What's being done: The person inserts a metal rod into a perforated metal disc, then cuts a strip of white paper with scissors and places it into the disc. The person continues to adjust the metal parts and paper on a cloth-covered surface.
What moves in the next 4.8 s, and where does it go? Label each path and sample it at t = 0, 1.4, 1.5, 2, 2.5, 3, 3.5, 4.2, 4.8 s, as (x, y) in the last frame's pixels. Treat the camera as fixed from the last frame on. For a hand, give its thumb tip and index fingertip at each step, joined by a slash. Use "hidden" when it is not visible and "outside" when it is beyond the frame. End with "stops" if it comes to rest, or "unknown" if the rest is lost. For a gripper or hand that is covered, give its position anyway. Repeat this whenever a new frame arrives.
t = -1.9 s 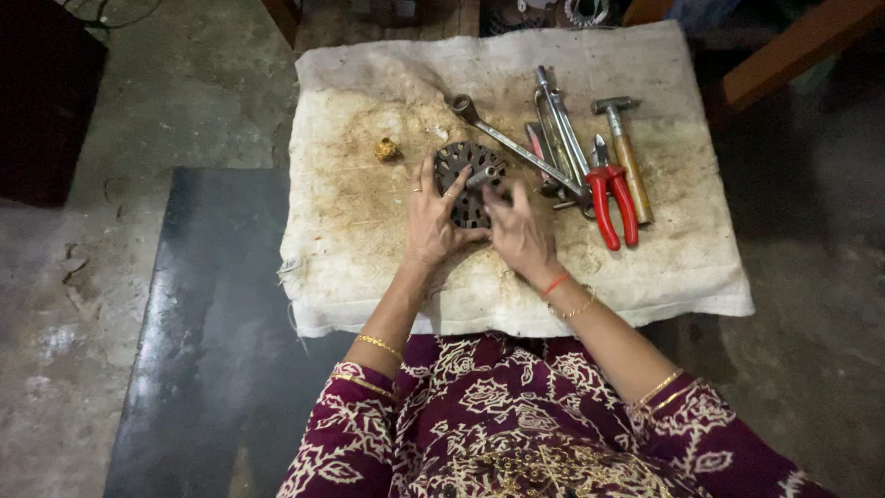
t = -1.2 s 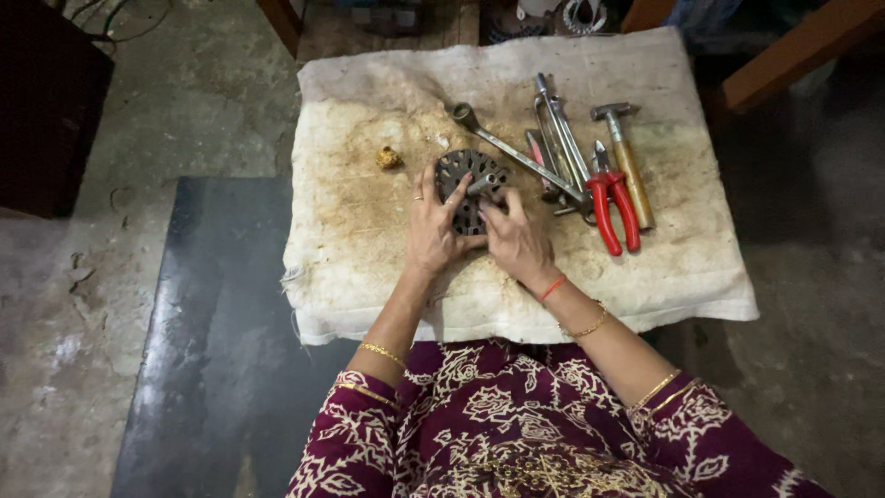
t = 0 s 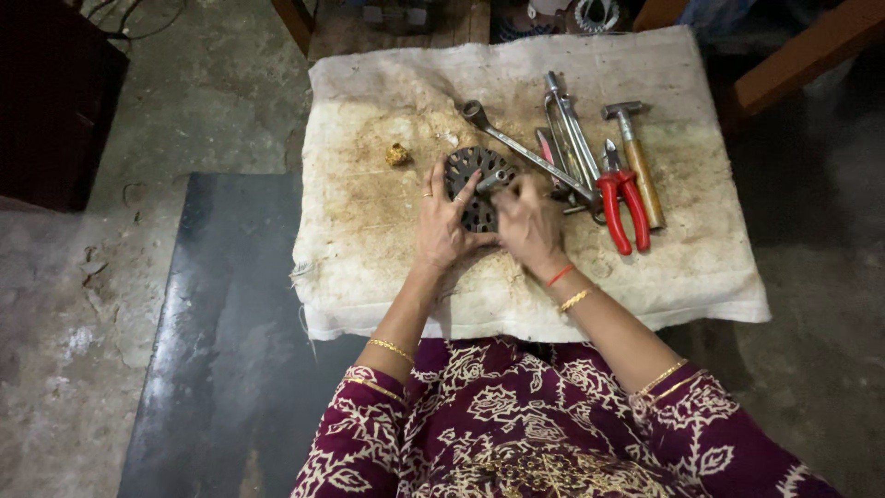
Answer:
right hand: (506, 203)/(496, 194) (500, 200)/(495, 191) (516, 191)/(505, 184) (506, 186)/(502, 189) (515, 196)/(498, 188) (512, 187)/(507, 179) (504, 198)/(499, 187) (505, 199)/(500, 183) (504, 184)/(504, 178)

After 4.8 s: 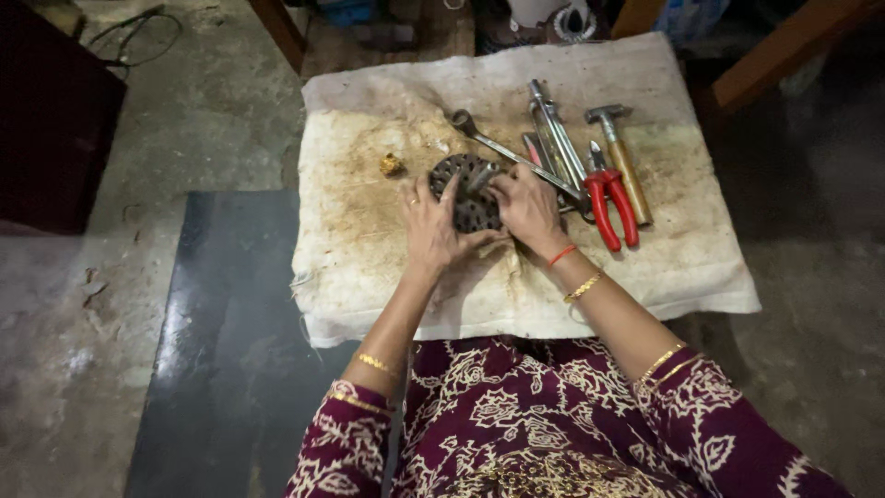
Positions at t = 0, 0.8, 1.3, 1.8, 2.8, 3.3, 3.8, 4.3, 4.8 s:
left hand: (496, 238)/(455, 170) (489, 221)/(479, 159) (490, 228)/(466, 159) (492, 227)/(467, 157) stops

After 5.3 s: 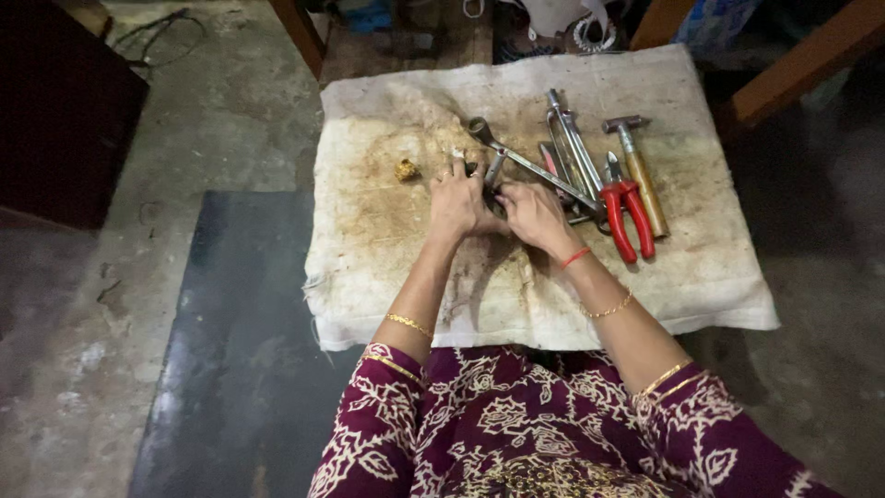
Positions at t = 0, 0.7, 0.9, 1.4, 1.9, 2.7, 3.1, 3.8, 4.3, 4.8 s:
left hand: (506, 230)/(477, 155) (502, 233)/(476, 161) (509, 230)/(480, 161) (507, 233)/(478, 161) (509, 234)/(482, 159) (507, 231)/(476, 156) (508, 232)/(477, 157) (508, 233)/(476, 154) (510, 230)/(479, 155) (513, 214)/(457, 161)
right hand: (505, 197)/(501, 194) (511, 215)/(503, 205) (509, 195)/(495, 188) (507, 198)/(498, 192) (510, 197)/(501, 194) (510, 216)/(500, 204) (504, 208)/(501, 200) (514, 215)/(507, 205) (516, 210)/(507, 203) (515, 206)/(506, 202)

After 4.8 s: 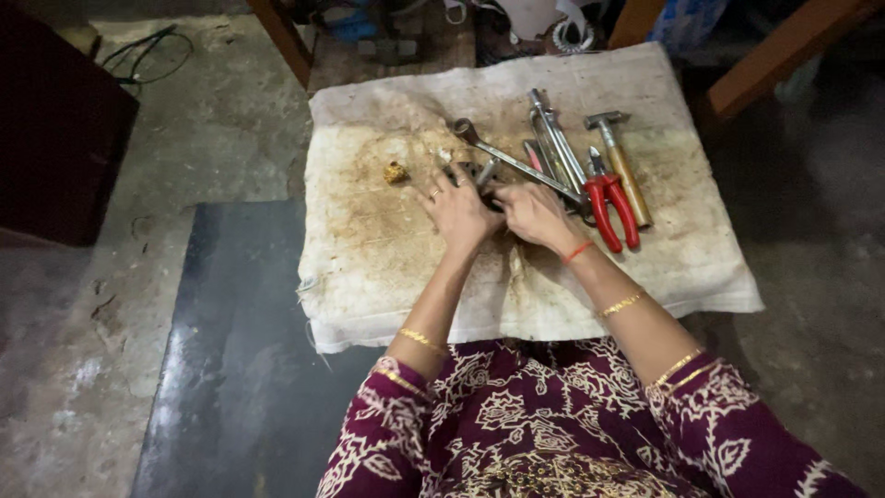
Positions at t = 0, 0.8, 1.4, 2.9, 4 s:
left hand: (503, 210)/(446, 160) (490, 217)/(456, 157) (501, 231)/(463, 160) (496, 220)/(453, 156) (497, 219)/(450, 155)
right hand: (504, 202)/(496, 198) (491, 216)/(485, 189) (506, 206)/(496, 199) (490, 205)/(493, 200) (494, 195)/(486, 188)

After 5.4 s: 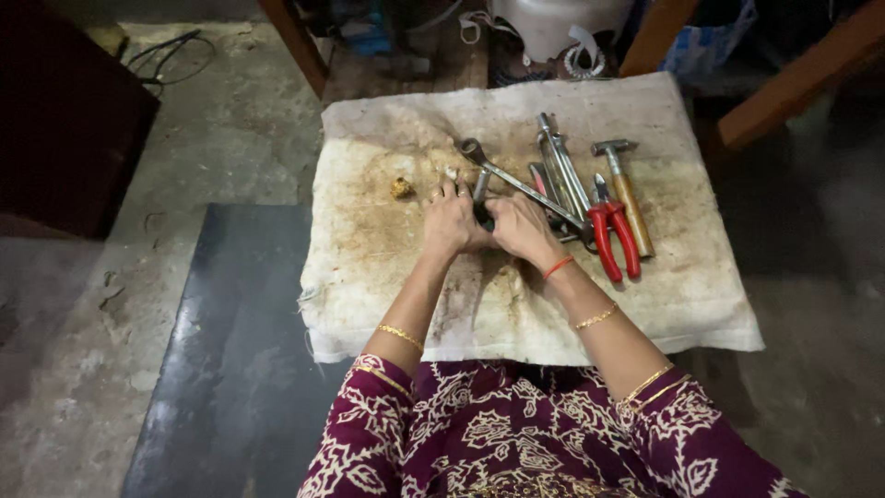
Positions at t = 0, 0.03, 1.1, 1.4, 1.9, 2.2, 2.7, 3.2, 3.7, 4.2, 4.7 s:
left hand: (500, 238)/(456, 175) (500, 237)/(456, 175) (499, 242)/(459, 177) (498, 243)/(460, 181) (501, 242)/(458, 174) (499, 241)/(460, 174) (501, 235)/(457, 169) (521, 239)/(425, 199) (510, 256)/(464, 170) (503, 238)/(463, 169) (503, 241)/(470, 172)
right hand: (495, 215)/(492, 216) (495, 215)/(491, 215) (498, 213)/(489, 206) (505, 224)/(491, 214) (510, 228)/(493, 218) (502, 225)/(498, 223) (501, 218)/(493, 209) (539, 210)/(534, 190) (535, 212)/(533, 183) (498, 208)/(493, 196) (503, 212)/(497, 203)

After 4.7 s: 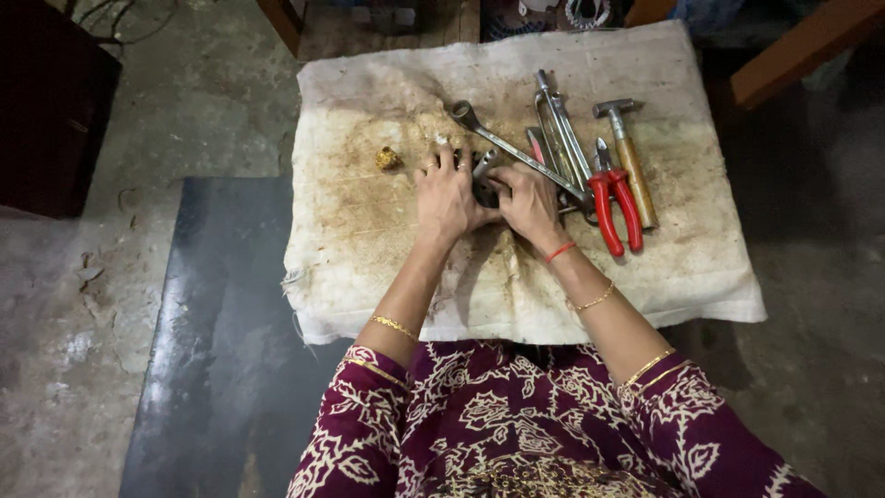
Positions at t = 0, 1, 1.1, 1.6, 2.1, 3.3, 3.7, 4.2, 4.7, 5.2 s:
small piece of brown sandpaper: (496, 187) (493, 175) (491, 177) (493, 176) hidden (491, 176) (491, 180) (529, 167) (567, 155) (581, 141)
left hand: (499, 215)/(463, 142) (504, 216)/(473, 150) (503, 217)/(475, 149) (500, 218)/(471, 152) (511, 216)/(462, 138) (499, 206)/(463, 149) (493, 205)/(463, 149) (507, 221)/(452, 144) (482, 187)/(441, 148) (483, 176)/(442, 141)
right hand: (498, 184)/(492, 175) (492, 171)/(485, 164) (493, 171)/(485, 163) (491, 171)/(483, 164) (500, 162)/(502, 152) (494, 176)/(488, 171) (494, 183)/(488, 175) (527, 155)/(526, 146) (559, 146)/(568, 129) (565, 49)/(588, 28)

